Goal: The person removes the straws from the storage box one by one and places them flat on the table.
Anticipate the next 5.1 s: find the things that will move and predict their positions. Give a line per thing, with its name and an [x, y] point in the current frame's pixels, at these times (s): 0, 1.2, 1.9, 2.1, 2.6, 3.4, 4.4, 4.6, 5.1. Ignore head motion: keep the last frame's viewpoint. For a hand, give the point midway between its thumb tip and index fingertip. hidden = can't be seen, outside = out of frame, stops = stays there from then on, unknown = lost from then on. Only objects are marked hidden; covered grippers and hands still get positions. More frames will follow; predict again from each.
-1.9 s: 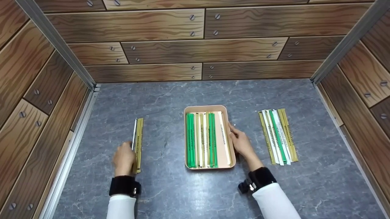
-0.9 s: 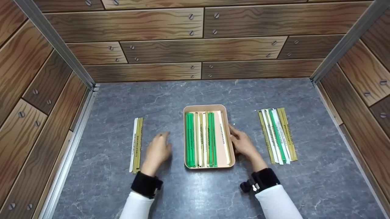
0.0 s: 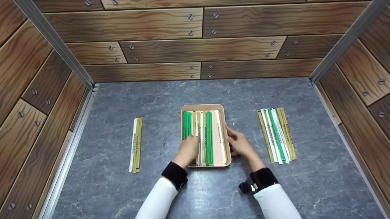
white wrapped straw: [194, 137] [195, 136] [185, 126] [176, 124] [139, 131] [130, 143] stops
left hand: [201, 146] [202, 147] [189, 140] [180, 141] [146, 147] [137, 151] [202, 143] [203, 143] [200, 147]

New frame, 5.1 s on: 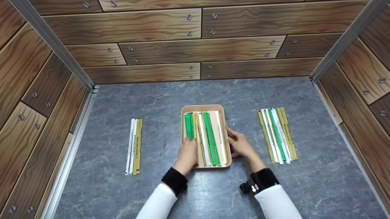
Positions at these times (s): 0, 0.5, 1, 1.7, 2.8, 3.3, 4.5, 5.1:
green wrapped straw: [190, 134] [193, 135] [195, 138] [150, 138] [145, 144] stops
green wrapped straw: hidden hidden hidden [195, 138] [195, 138] [195, 138] [194, 135] [195, 129]
left hand: [200, 148] [202, 144] [197, 141] [157, 141] [150, 144] [189, 144] [201, 144] [198, 142]

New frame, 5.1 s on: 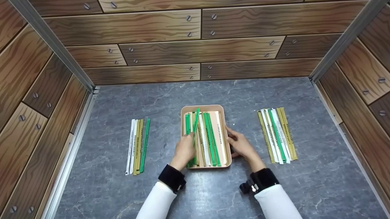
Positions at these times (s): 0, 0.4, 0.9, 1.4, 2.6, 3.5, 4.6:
green wrapped straw: [195, 130] [185, 121] [151, 128] [143, 138] [143, 144] stops
left hand: [198, 142] [188, 136] [156, 142] [149, 147] [201, 146] [199, 148] [194, 140]

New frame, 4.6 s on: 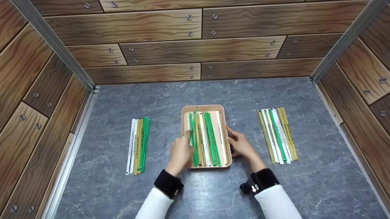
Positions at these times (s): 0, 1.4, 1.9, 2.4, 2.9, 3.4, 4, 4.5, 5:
green wrapped straw: [193, 133] [128, 142] stops
green wrapped straw: [193, 140] [193, 140] [193, 140] [193, 140] [193, 140] [193, 140] [193, 134] [194, 134] [198, 126]
left hand: [195, 140] [134, 149] [145, 144] [189, 144] [201, 145] stops

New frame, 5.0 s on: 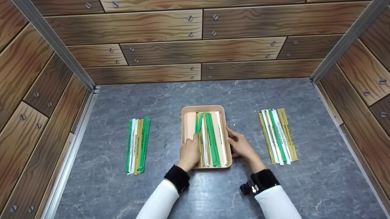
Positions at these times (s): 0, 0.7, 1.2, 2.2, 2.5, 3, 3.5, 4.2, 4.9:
green wrapped straw: [199, 127] [183, 122] [153, 128] [148, 141] stops
green wrapped straw: hidden [196, 138] [196, 138] [196, 138] [196, 138] [196, 138] [195, 135] [192, 133] [194, 131]
left hand: [202, 145] [187, 136] [156, 141] [171, 142] [196, 142] [206, 145] [204, 150] [200, 148] [200, 149]

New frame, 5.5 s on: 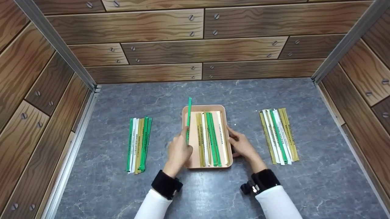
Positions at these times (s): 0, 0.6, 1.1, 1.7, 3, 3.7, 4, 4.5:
green wrapped straw: [188, 121] [153, 125] [133, 133] [128, 143] stops
gold wrapped straw: [199, 139] [199, 139] [199, 139] [199, 139] [199, 139] [192, 136] [194, 137] [197, 129]
left hand: [193, 139] [159, 142] [139, 148] [135, 153] [207, 155] [203, 156] [202, 155] [200, 147]

